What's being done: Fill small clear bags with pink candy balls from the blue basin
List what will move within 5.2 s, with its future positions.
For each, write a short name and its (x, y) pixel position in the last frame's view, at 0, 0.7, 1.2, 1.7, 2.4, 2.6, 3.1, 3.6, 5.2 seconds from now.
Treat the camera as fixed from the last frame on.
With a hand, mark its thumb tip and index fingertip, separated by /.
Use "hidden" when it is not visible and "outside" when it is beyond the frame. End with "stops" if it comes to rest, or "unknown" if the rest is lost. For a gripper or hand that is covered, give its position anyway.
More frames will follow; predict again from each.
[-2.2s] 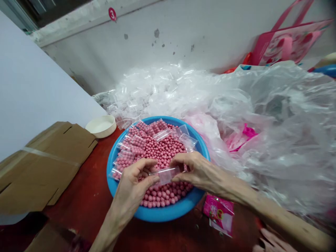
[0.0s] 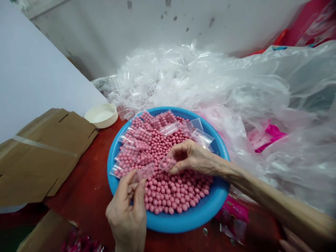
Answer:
small clear plastic bag: (144, 172) (144, 172) (144, 172) (144, 172) (144, 171) (144, 172) (145, 172) (145, 175) (159, 178)
small clear plastic bag: (168, 163) (166, 160) (164, 158) (163, 164) (165, 164) (164, 158) (153, 150) stops
small clear plastic bag: (170, 129) (170, 129) (170, 129) (170, 129) (170, 129) (170, 129) (170, 129) (166, 129) (164, 175)
left hand: (142, 181)/(134, 172) (143, 179)/(136, 172) (141, 181)/(133, 173) (140, 179)/(134, 172) (140, 181)/(132, 172) (140, 180)/(133, 172) (141, 179)/(135, 173) (146, 179)/(142, 171) (155, 178)/(158, 187)
right hand: (168, 175)/(171, 169) (165, 175)/(170, 183) (162, 167)/(168, 167) (162, 172)/(174, 173) (163, 170)/(173, 172) (163, 164)/(176, 166) (158, 151)/(159, 156) (171, 135)/(162, 134) (164, 178)/(160, 184)

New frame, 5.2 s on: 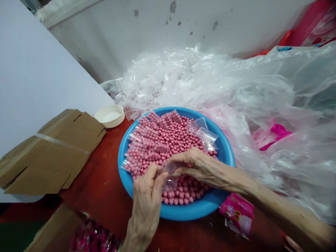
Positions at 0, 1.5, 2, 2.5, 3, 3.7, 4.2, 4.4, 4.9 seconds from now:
small clear plastic bag: (167, 172) (154, 163) (153, 163) (148, 163) stops
small clear plastic bag: (171, 169) hidden (176, 173) (177, 168) (175, 167) (173, 165) (173, 171) (174, 172) (176, 174)
left hand: (163, 172)/(166, 179) (152, 166)/(148, 168) (151, 166)/(147, 167) (145, 166)/(142, 167) stops
right hand: (171, 171)/(168, 176) (184, 167)/(186, 175) (175, 180)/(173, 181) (177, 176)/(174, 171) (180, 173)/(183, 181) (172, 172)/(170, 165) (171, 172)/(169, 164) (171, 171)/(169, 167) (173, 170)/(171, 172)

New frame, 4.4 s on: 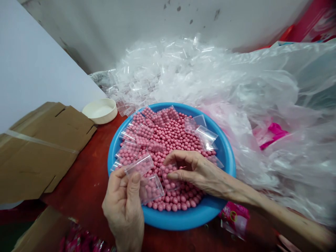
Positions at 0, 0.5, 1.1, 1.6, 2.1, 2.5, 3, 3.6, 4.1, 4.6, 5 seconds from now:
small clear plastic bag: (140, 167) (140, 166) (141, 166) (140, 166) (141, 166) (140, 166) (142, 167) (149, 167) (163, 174) (165, 171) (166, 169)
small clear plastic bag: (171, 176) (174, 179) (175, 182) (173, 182) (172, 176) (174, 165) (171, 128) (158, 138) stops
left hand: (136, 171)/(132, 171) (138, 170)/(133, 170) (140, 169)/(133, 169) (138, 171)/(133, 170) (139, 171)/(134, 169) (139, 170)/(133, 170) (140, 172)/(134, 171) (147, 172)/(141, 168) (160, 179)/(155, 168) (142, 174)/(137, 169) (135, 175)/(131, 171)
right hand: (168, 175)/(165, 170) (170, 173)/(167, 175) (170, 176)/(177, 178) (172, 180)/(179, 179) (169, 177)/(166, 172) (171, 168)/(168, 160) (170, 131)/(169, 128) (163, 148)/(159, 143) (174, 169)/(168, 173) unknown

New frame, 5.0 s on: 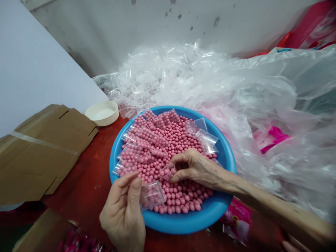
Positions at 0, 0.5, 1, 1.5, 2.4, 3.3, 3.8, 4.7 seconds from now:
small clear plastic bag: (168, 172) (169, 172) (167, 171) (162, 175) (170, 179) (170, 130) (164, 130) (163, 131)
left hand: (137, 178)/(134, 174) (137, 177)/(134, 174) (144, 177)/(142, 174) (164, 179)/(161, 171) (170, 184)/(168, 188) (158, 177)/(158, 174) (157, 177)/(158, 175) (145, 175)/(145, 171)
right hand: (169, 180)/(169, 179) (167, 179)/(173, 179) (167, 177)/(170, 176) (167, 183)/(157, 164) (167, 188)/(175, 180) (170, 133)/(171, 135) (173, 134)/(165, 127) (186, 178)/(169, 175)

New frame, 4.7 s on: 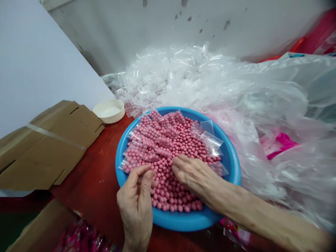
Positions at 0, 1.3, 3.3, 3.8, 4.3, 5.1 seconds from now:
small clear plastic bag: (218, 169) (218, 169) (218, 169) (206, 169) (192, 170) (171, 172)
left hand: (149, 172)/(150, 168) (144, 172)/(146, 170) (160, 176)/(159, 172) (161, 176)/(159, 173) (161, 175)/(161, 172) (159, 174)/(157, 172)
right hand: (189, 178)/(172, 174) (171, 175)/(174, 182) (198, 127)/(196, 126) (226, 176)/(201, 167) (195, 165)/(184, 165) (176, 182)/(176, 176)

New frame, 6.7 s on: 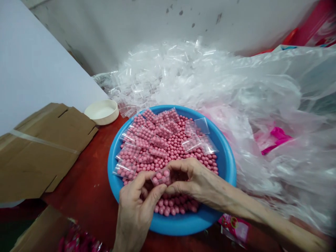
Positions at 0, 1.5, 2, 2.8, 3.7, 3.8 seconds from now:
small clear plastic bag: (161, 178) (166, 182) (160, 179) (157, 180) (170, 163) (179, 138)
right hand: (162, 190)/(165, 186) (176, 190)/(172, 176) (187, 191)/(176, 189) (174, 172)/(177, 174) (171, 164)/(170, 163) (178, 139)/(178, 139)

